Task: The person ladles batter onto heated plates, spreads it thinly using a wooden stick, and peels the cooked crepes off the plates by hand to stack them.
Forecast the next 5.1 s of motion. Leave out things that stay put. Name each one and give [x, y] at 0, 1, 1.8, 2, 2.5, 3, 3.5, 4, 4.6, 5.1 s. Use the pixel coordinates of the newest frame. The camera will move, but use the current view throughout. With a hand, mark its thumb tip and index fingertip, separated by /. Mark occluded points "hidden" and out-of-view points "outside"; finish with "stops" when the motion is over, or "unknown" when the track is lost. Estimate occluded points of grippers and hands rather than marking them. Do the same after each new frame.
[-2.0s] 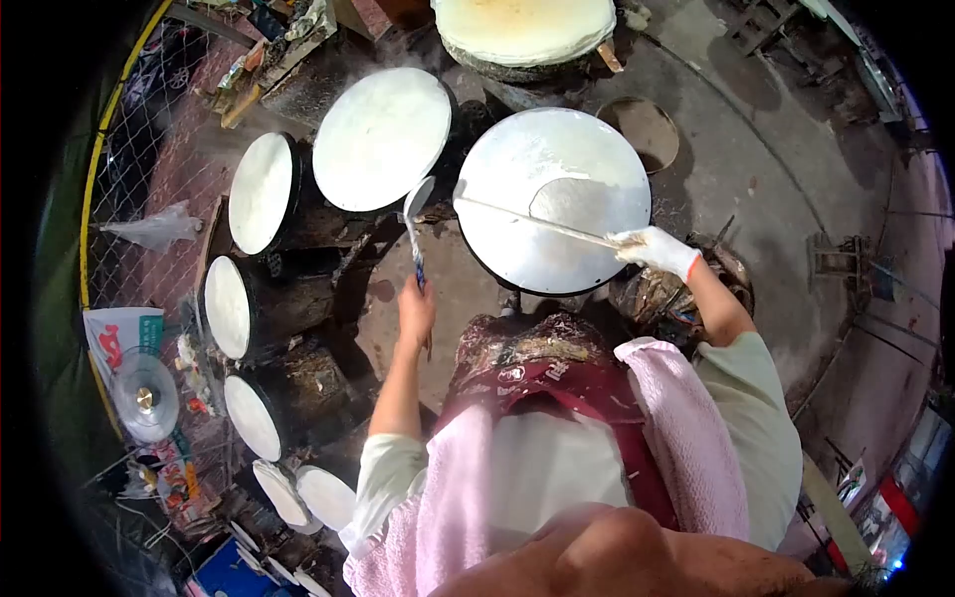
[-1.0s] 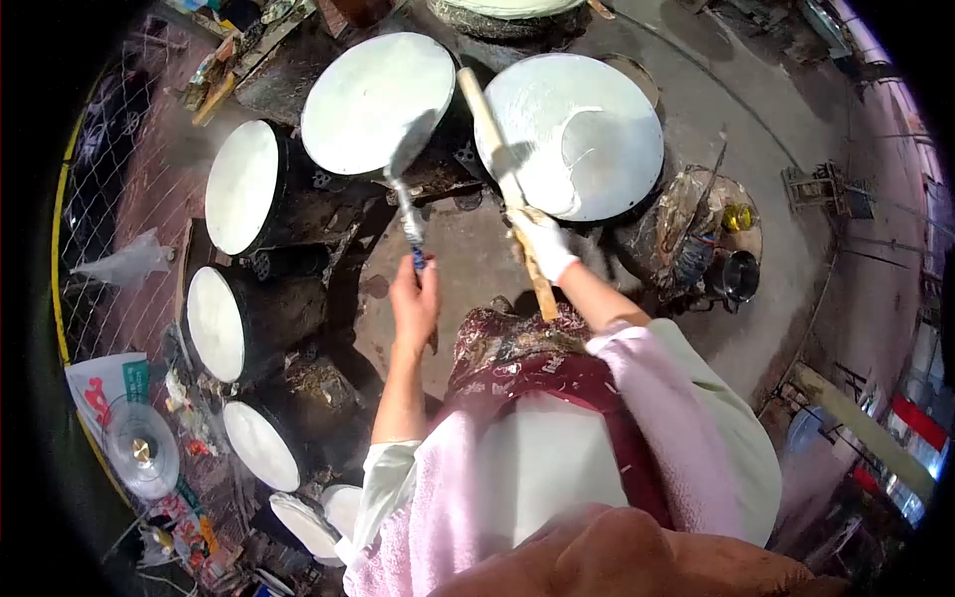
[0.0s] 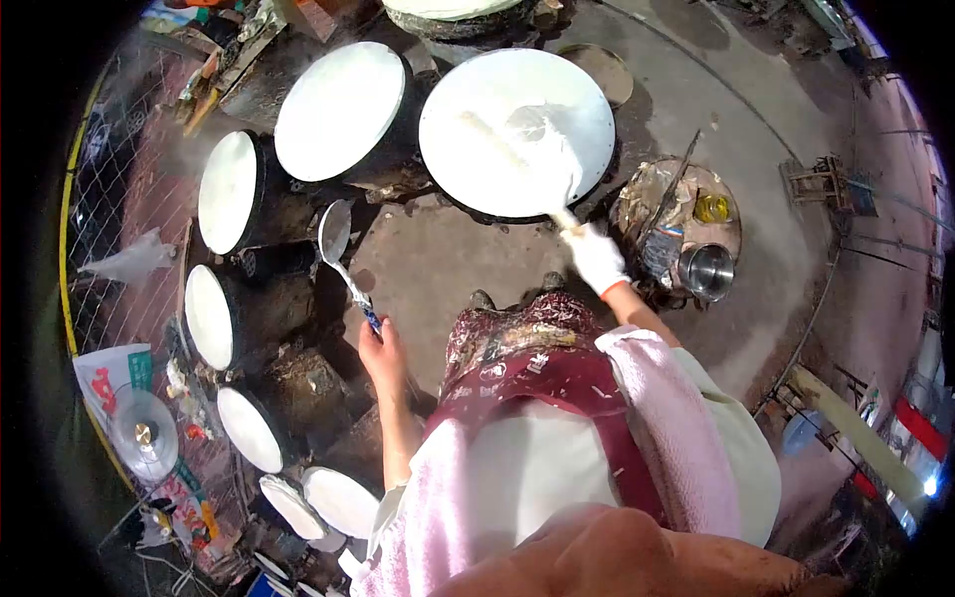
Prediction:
metal ladle: [351, 282] [383, 278] [438, 179] [475, 130] [488, 185] [384, 224] [255, 435] [327, 536] [429, 550] [449, 570]
long wooden spreading stick: [534, 182] [598, 129] [571, 156] [563, 184] [530, 194] [506, 218] [318, 319] [289, 447] [300, 535] [263, 563]
thin round crepe: [342, 501] [342, 501] [342, 501] [342, 501] [342, 501] [342, 501] [342, 501] [342, 501] [344, 508] [301, 527]
left hand: [383, 319]/[385, 320] [419, 322]/[419, 322] [455, 214]/[453, 222] [487, 154]/[487, 158] [502, 194]/[502, 196] [379, 257]/[392, 258] [268, 440]/[271, 439] [338, 534]/[333, 529] [433, 545]/[421, 543] [453, 565]/[443, 562]
right hand: [566, 227]/[582, 229] [612, 186]/[618, 165] [593, 212]/[597, 200] [587, 240]/[595, 227] [548, 253]/[547, 247] [550, 245]/[551, 229] [366, 338]/[363, 312] [289, 423]/[278, 423] [303, 511]/[293, 512] [269, 552]/[268, 554]

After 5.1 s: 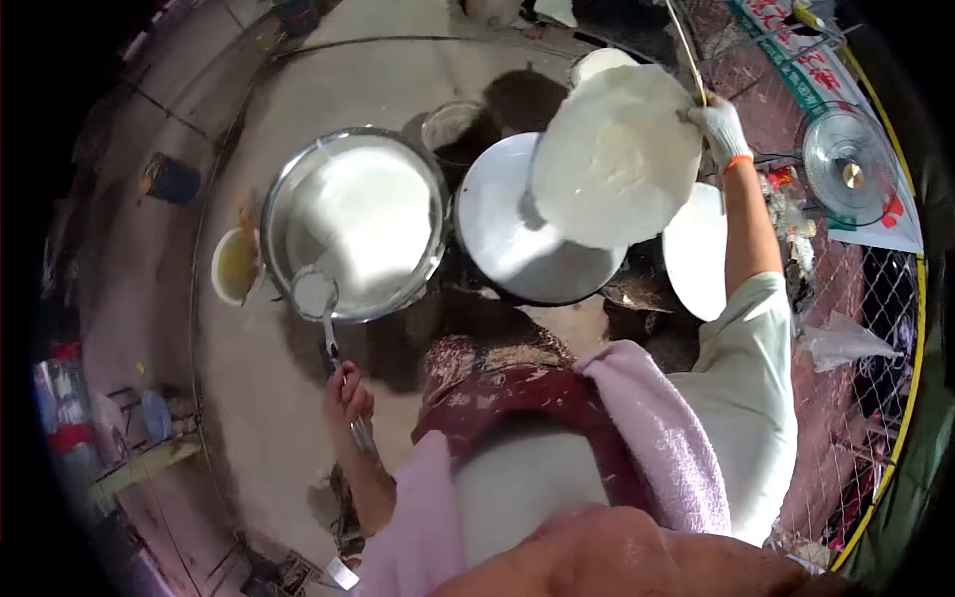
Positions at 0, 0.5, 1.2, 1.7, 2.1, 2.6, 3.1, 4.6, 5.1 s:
metal ladle: [330, 340] [369, 327] [365, 273] [394, 261] [393, 319] [263, 293] [270, 173] [492, 189] [438, 203]
long wooden spreading stick: [695, 75] [607, 80] [574, 147] [498, 291] [427, 362] [452, 375] [520, 290] [585, 216] [591, 214]
thin round crepe: [616, 155] [638, 111] stops
left hand: [333, 370]/[349, 366] [370, 354]/[385, 352] [368, 298]/[365, 300] [390, 274]/[382, 281] [392, 323]/[399, 333] [253, 314]/[275, 327] [277, 182]/[291, 197] [483, 228]/[482, 224] [442, 239]/[442, 248]
right hand: [683, 107]/[683, 95] [641, 94]/[637, 88] [608, 213]/[618, 196] [514, 373]/[530, 354] [455, 427]/[458, 423] [475, 439]/[489, 415] [502, 383]/[522, 365] [589, 276]/[592, 269] [606, 273]/[605, 268]

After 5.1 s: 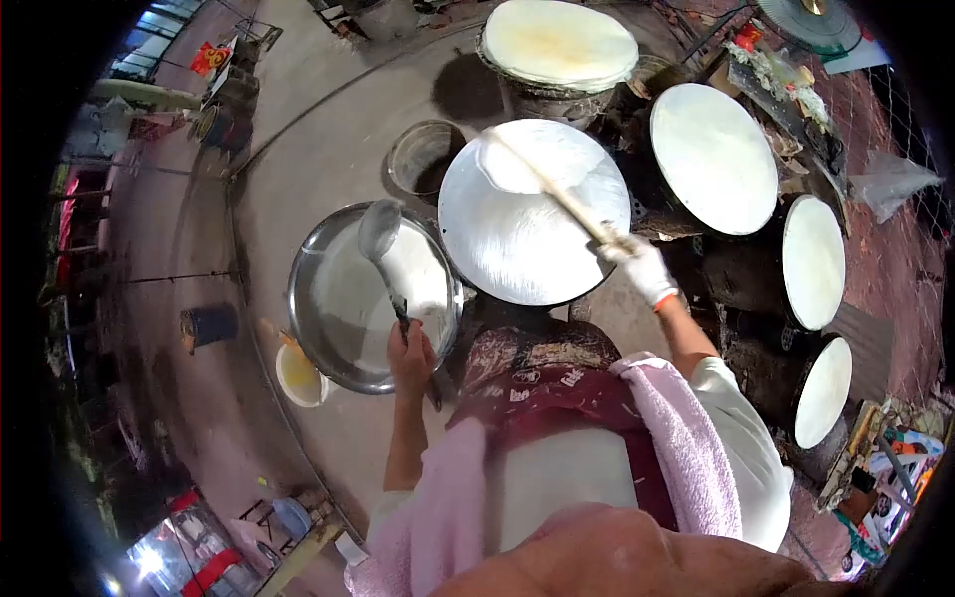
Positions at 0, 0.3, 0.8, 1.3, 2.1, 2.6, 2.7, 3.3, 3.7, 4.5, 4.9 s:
metal ladle: [394, 291] [398, 311] [413, 328] [410, 334] [491, 314] [349, 354] [343, 371] [378, 396] [444, 392] [455, 376] [519, 240]
long wooden spreading stick: [561, 197] [540, 207] [551, 195] [538, 159] [572, 258] [462, 279] [491, 279] [565, 248] [600, 231] [554, 195] [639, 233]
left hand: [414, 322]/[421, 327] [419, 336]/[427, 340] [439, 350]/[445, 361] [432, 351]/[437, 358] [485, 362]/[476, 361] [375, 383]/[381, 386] [368, 397]/[373, 399] [403, 416]/[409, 426] [467, 414]/[475, 421] [485, 409]/[485, 411] [533, 266]/[534, 282]
right hand: [605, 252]/[604, 244] [598, 244]/[592, 236] [616, 211]/[605, 205] [607, 181]/[595, 178] [642, 263]/[632, 258] [470, 307]/[472, 311] [489, 309]/[499, 308] [583, 304]/[593, 307] [629, 276]/[636, 278] [619, 249]/[621, 221] [657, 288]/[651, 278]

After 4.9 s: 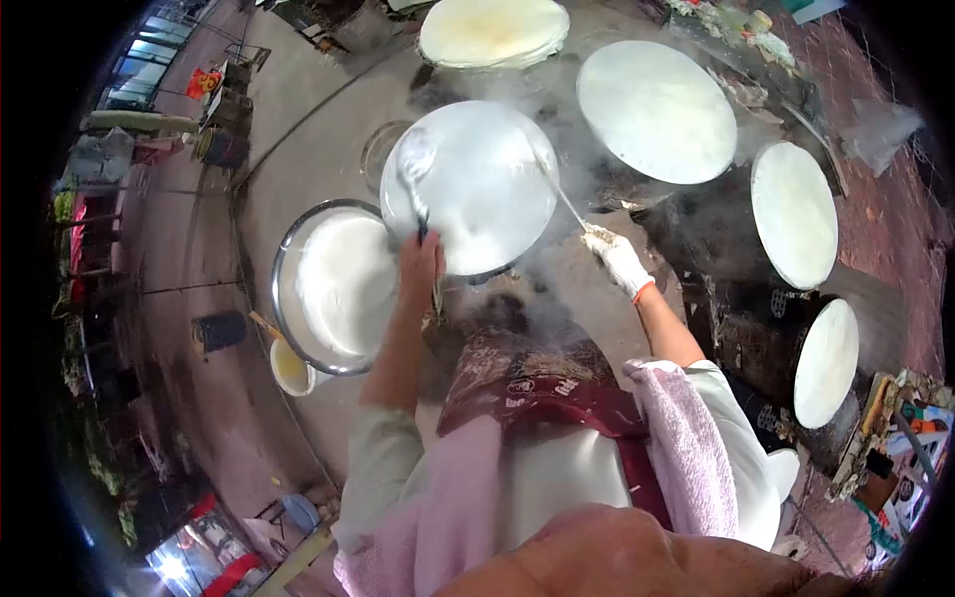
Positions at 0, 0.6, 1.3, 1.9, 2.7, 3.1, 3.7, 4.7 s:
metal ladle: [419, 209] [443, 204] [369, 184] [665, 379] [825, 451] [844, 453] [815, 518] [759, 566]
long wooden spreading stick: [560, 191] hidden hidden [718, 413] [720, 560] [768, 582] outside [746, 587]
thin round crepe: [782, 472] [782, 472] [782, 472] [782, 472] [759, 522] [790, 539] outside [720, 588]
left hand: [436, 232]/[439, 247] [455, 213]/[454, 220] [377, 187]/[382, 199] [640, 370]/[640, 391] [827, 440]/[818, 456] [845, 445]/[836, 454] [817, 512]/[807, 520] [756, 566]/[749, 564]
right hand: [586, 245]/[583, 237] [531, 285]/[533, 275] [518, 294]/[527, 275] [672, 456]/[685, 453] [713, 538]/[703, 547] [764, 565]/[764, 569] outside [710, 589]/[712, 596]

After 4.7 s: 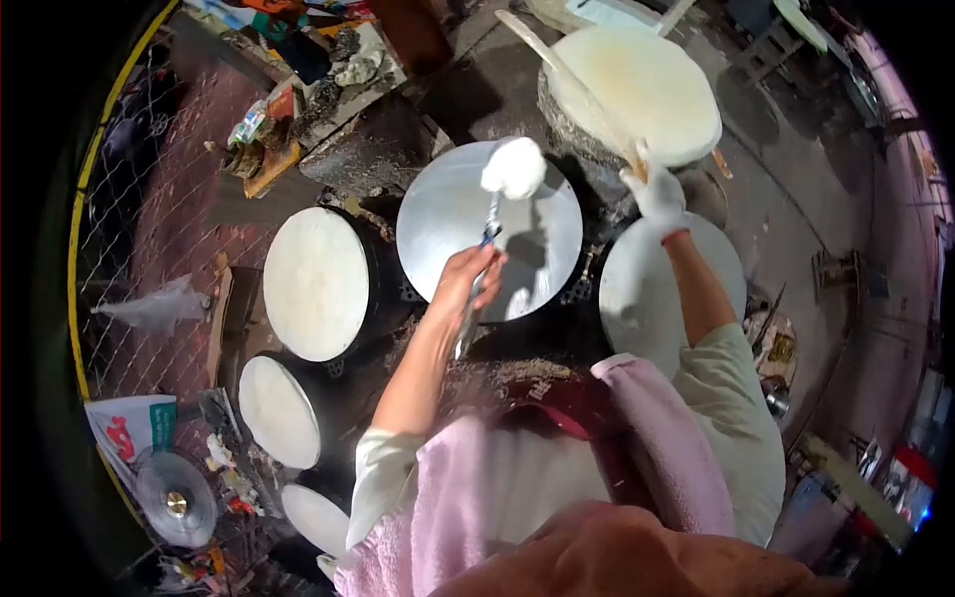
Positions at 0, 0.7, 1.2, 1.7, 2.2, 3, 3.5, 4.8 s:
metal ladle: [491, 231] [367, 209] [354, 285] [356, 312] [365, 334] [381, 275] [433, 346] [360, 398]
long wooden spreading stick: [582, 99] [537, 227] [510, 223] [472, 226] [502, 215] [496, 221] [508, 293] [490, 297]
left hand: [491, 246]/[500, 263] [384, 250]/[380, 247] [364, 320]/[366, 324] [376, 342]/[377, 349] [386, 363]/[389, 370] [391, 309]/[384, 316] [427, 388]/[420, 386] [387, 428]/[387, 430]
right hand: [624, 177]/[637, 151] [537, 298]/[546, 288] [526, 289]/[529, 278] [527, 280]/[527, 276] [554, 252]/[549, 237] [567, 242]/[556, 232] [570, 315]/[564, 309] [530, 337]/[547, 336]

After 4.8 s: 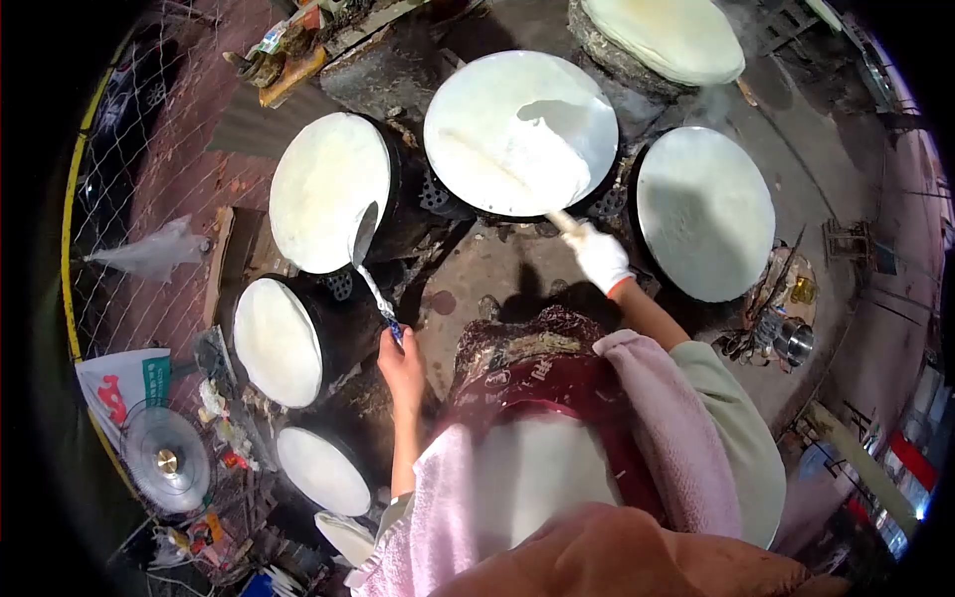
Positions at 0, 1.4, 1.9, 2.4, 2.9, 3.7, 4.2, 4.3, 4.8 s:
metal ladle: [375, 293] [423, 249] [491, 114] [511, 172] [399, 233] [283, 484] [265, 475] [258, 461] [232, 373]
long wooden spreading stick: [525, 188] [620, 148] [567, 161] [551, 172] [546, 223] [253, 306] [187, 335] [189, 300] [302, 117]
thin round crepe: [278, 342] [278, 342] [278, 342] [278, 342] [278, 342] [275, 350] [229, 363] [225, 338] [326, 197]
left hand: [404, 329]/[404, 332] [450, 295]/[449, 300] [499, 136]/[496, 145] [525, 179]/[525, 182] [395, 258]/[414, 264] [292, 493]/[294, 489] [272, 484]/[273, 478] [267, 472]/[268, 467] [239, 397]/[240, 386]
right hand: [568, 230]/[584, 233] [616, 214]/[616, 216] [599, 226]/[598, 219] [571, 232]/[565, 230] [573, 241]/[570, 233] [270, 334]/[273, 310] [205, 360]/[200, 341] [202, 329]/[198, 308] [342, 153]/[352, 127]

